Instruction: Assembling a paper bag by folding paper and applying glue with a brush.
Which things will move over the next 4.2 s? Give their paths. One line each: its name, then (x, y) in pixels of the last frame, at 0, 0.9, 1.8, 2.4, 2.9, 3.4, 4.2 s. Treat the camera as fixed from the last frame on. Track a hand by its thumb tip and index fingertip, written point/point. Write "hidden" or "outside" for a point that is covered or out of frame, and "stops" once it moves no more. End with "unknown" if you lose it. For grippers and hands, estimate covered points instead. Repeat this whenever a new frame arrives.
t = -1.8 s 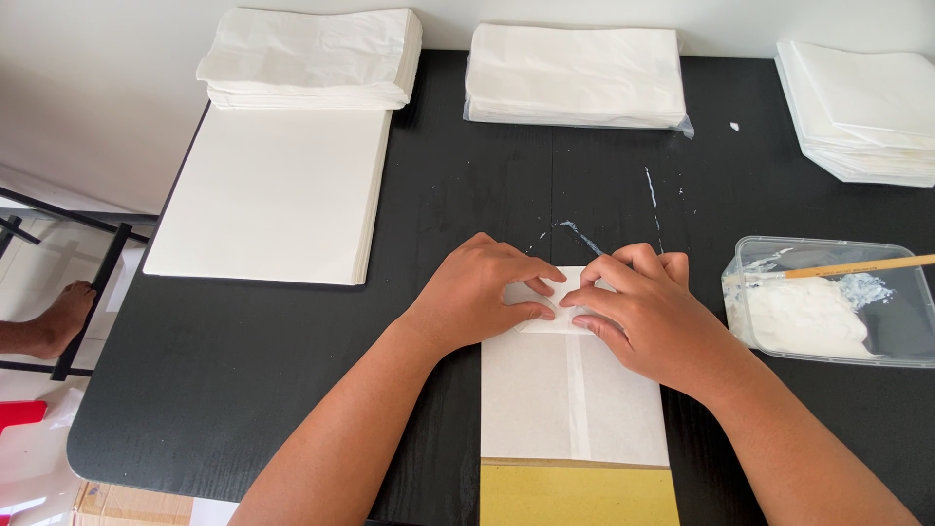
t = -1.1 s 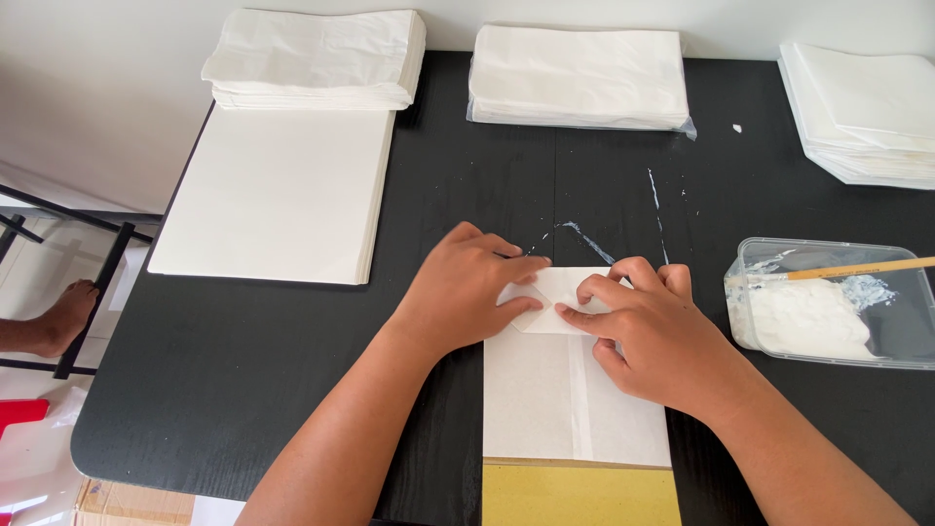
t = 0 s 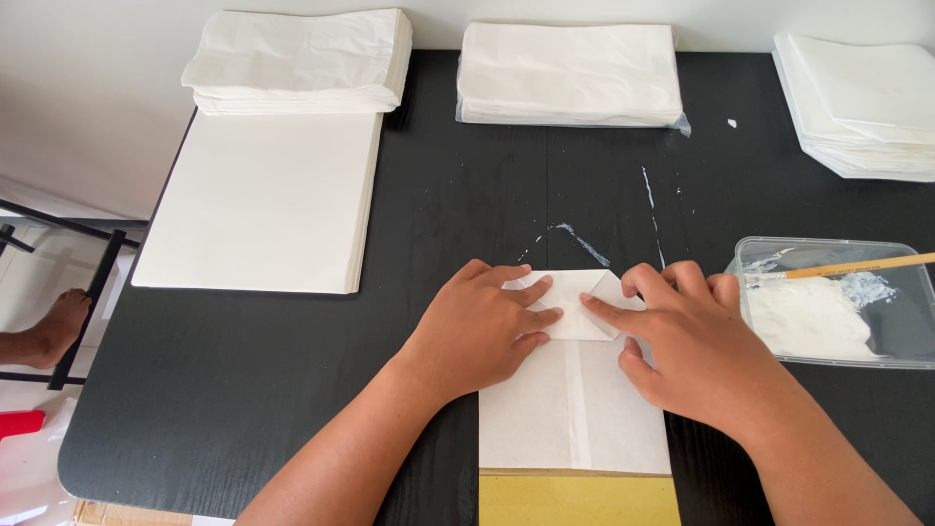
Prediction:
left hand: (547, 336)/(556, 319) (557, 334)/(550, 319) (558, 335)/(572, 309) (558, 342)/(572, 310) (556, 343)/(556, 321) (525, 308)/(523, 285) (529, 283)/(535, 253)
right hand: (629, 341)/(581, 308) (635, 332)/(584, 284) (633, 326)/(587, 269) (646, 314)/(657, 335) (622, 340)/(586, 299) (584, 345)/(570, 331) (559, 356)/(551, 322)

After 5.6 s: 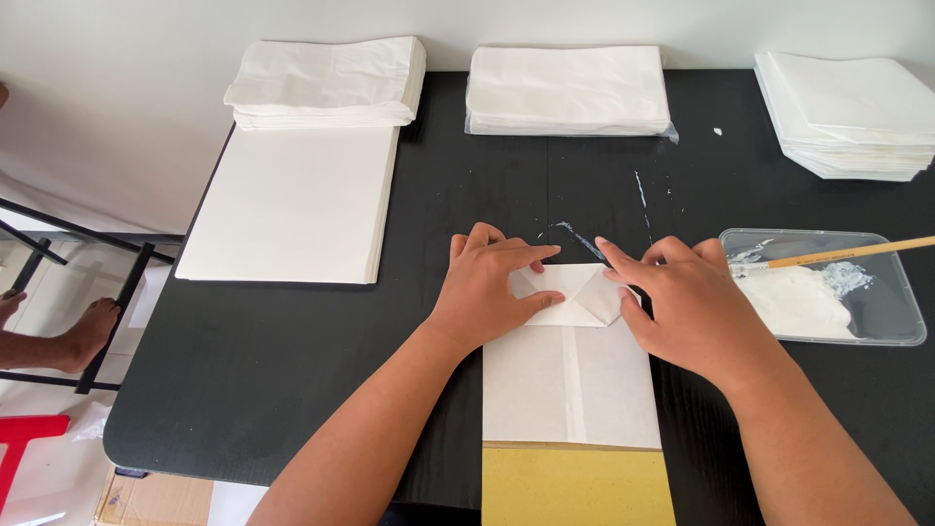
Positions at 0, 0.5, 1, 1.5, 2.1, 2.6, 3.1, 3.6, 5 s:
left hand: (553, 298)/(554, 253) (554, 299)/(553, 254) (552, 300)/(546, 294) (552, 308)/(545, 299) (518, 294)/(522, 279) (522, 269)/(504, 212) (558, 320)/(568, 288) (560, 323)/(560, 296) (552, 289)/(563, 277)
right hand: (623, 302)/(589, 255) (625, 304)/(581, 260) (631, 289)/(593, 248) (619, 302)/(582, 263) (607, 341)/(561, 319) (606, 344)/(567, 323) (613, 343)/(564, 317) (632, 330)/(581, 291) (579, 298)/(571, 295)

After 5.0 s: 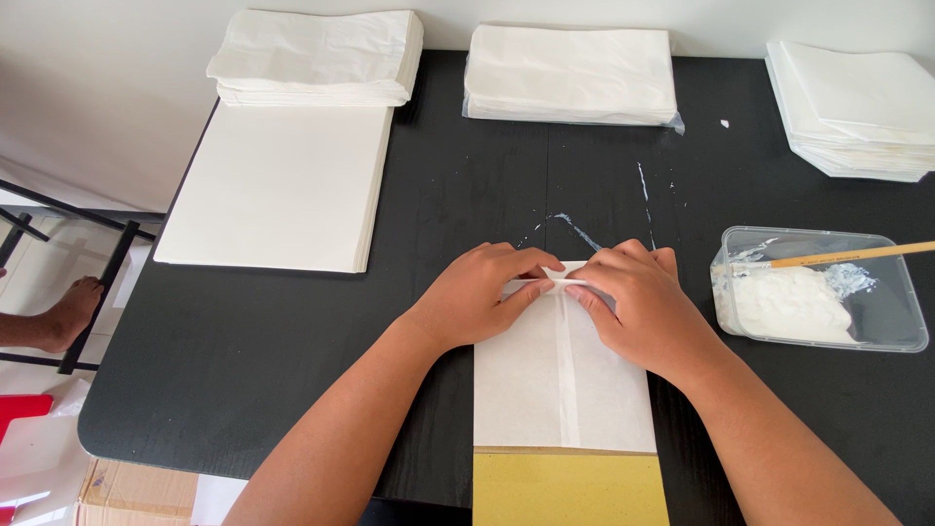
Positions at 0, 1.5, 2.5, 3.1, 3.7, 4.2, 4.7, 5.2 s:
white paper bag: (562, 361) (567, 397) (579, 394) (587, 369) (579, 331) (573, 305) (563, 255) (549, 258)
yellow cardboard template: (568, 488) (575, 511) (582, 507) (574, 495) (553, 475) (563, 470) (532, 461) (534, 437)
left hand: (548, 284)/(560, 273) (538, 299)/(539, 300) (552, 299)/(551, 305) (541, 268)/(548, 284) (547, 236)/(549, 244) (534, 213)/(537, 228) (533, 173)/(531, 183) (509, 159)/(512, 169)
right hand: (575, 294)/(567, 290) (580, 293)/(575, 295) (587, 288)/(578, 310) (615, 262)/(599, 284) (621, 225)/(614, 239) (623, 219)/(617, 231) (625, 180)/(622, 185) (586, 160)/(575, 159)

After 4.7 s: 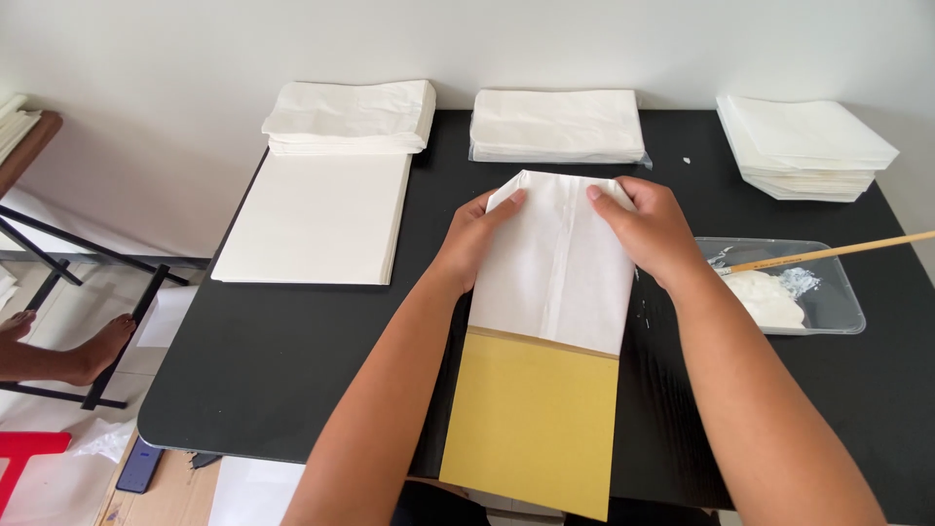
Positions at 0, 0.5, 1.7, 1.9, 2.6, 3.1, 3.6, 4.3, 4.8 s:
white paper bag: (555, 260) (544, 262) (676, 105) (670, 98) (585, 97) (622, 93) (771, 71) (642, 79) (709, 57)
yellow cardboard template: (533, 416) (533, 392) (494, 120) (489, 108) (400, 113) (404, 107) (429, 104) (408, 116) (480, 174)
left hand: (526, 192)/(527, 203) (509, 185)/(511, 195) (390, 175)/(483, 148) (368, 200)/(471, 138) (450, 173)/(438, 151) (418, 164)/(412, 146) (397, 161)/(401, 152) (386, 164)/(389, 159) (419, 174)/(428, 174)
right hand: (601, 199)/(600, 205) (567, 182)/(559, 183) (789, 73)/(787, 85) (786, 73)/(787, 87) (674, 90)/(673, 103) (706, 91)/(716, 102) (855, 66)/(857, 57) (727, 96)/(686, 96) (765, 49)/(774, 37)

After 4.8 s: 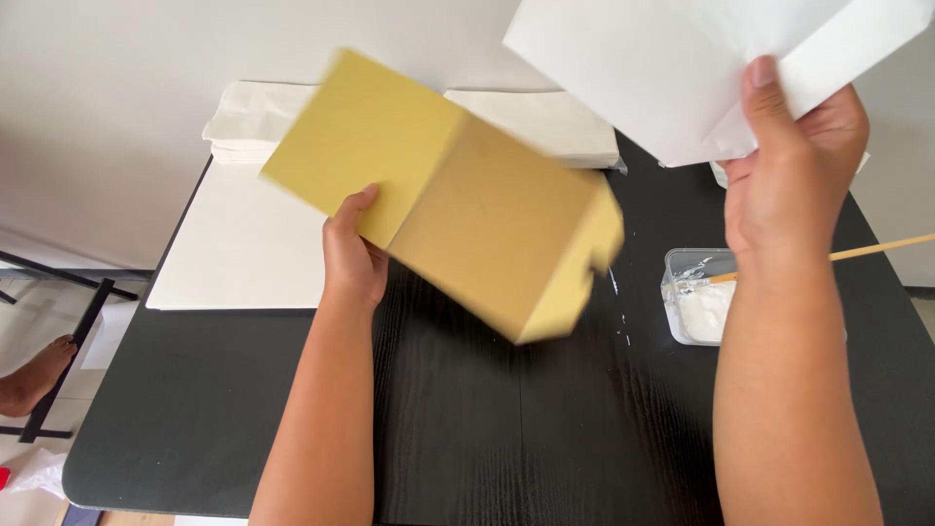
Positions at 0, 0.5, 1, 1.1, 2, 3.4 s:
white paper bag: (694, 66) (629, 94) (440, 155) (419, 148) (447, 162) (469, 166)
yellow cardboard template: (443, 197) (512, 346) (496, 366) stops
left hand: (376, 192)/(387, 191) (493, 268)/(482, 256) (442, 203)/(445, 170) (427, 197)/(432, 167) (436, 192)/(446, 196) (457, 198)/(471, 206)
right hand: (757, 59)/(764, 44) (682, 93)/(691, 80) (509, 214)/(454, 206) (489, 248)/(448, 202) (492, 213)/(549, 138) (525, 211)/(570, 136)

